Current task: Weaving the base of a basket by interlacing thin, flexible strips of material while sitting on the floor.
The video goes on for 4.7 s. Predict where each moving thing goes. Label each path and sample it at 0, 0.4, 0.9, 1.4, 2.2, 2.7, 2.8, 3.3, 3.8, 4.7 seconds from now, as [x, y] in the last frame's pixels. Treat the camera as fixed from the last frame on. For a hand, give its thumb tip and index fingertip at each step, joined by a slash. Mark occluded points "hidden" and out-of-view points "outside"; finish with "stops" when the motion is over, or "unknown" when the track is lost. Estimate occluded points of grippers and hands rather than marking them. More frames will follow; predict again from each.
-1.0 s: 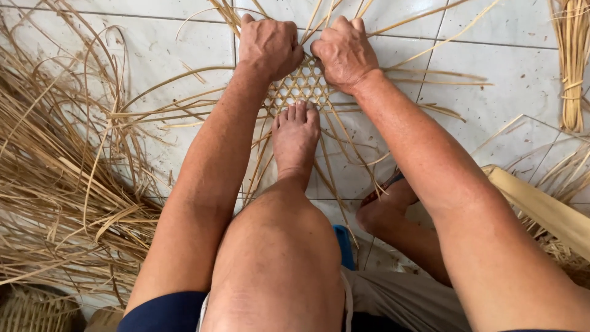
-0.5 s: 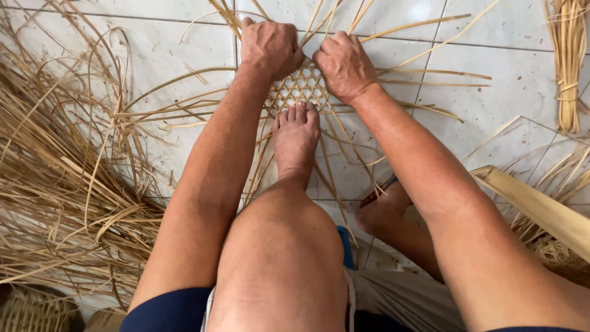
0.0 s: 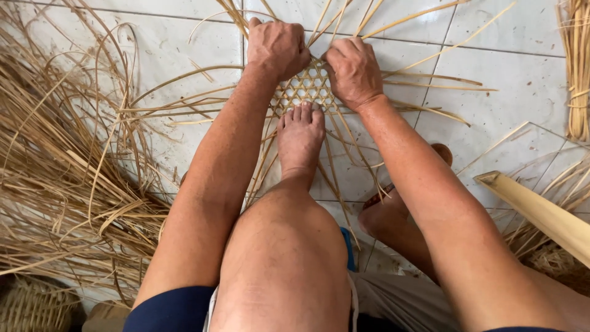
left hand: [301, 44]/[294, 51] [302, 45]/[295, 51] [306, 46]/[297, 51] [306, 47]/[297, 51] [305, 47]/[295, 50] [301, 41]/[292, 38] [303, 36]/[298, 37] [295, 54]/[291, 38] [306, 66]/[308, 55] [315, 56]/[305, 45]
right hand: [327, 61]/[330, 61] [323, 65]/[331, 54] [335, 64]/[321, 53] [320, 63]/[313, 54] [317, 59]/[324, 63] [330, 93]/[320, 62] [327, 94]/[319, 61] [326, 96]/[317, 63] [326, 99]/[318, 63] [321, 105]/[322, 62]

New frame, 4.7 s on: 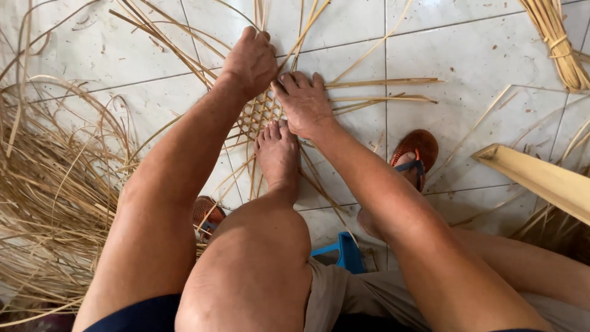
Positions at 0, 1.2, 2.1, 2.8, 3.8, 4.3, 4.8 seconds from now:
left hand: [265, 78]/[254, 71] [254, 78]/[244, 73] [244, 129]/[236, 138] [128, 50]/[133, 38] [246, 85]/[253, 85] [249, 94]/[262, 88] [243, 87]/[249, 86]
right hand: [286, 119]/[274, 81] [288, 116]/[275, 81] [294, 111]/[272, 83] [284, 116]/[272, 84] [292, 113]/[270, 86] [284, 86]/[263, 78] [281, 86]/[269, 80]

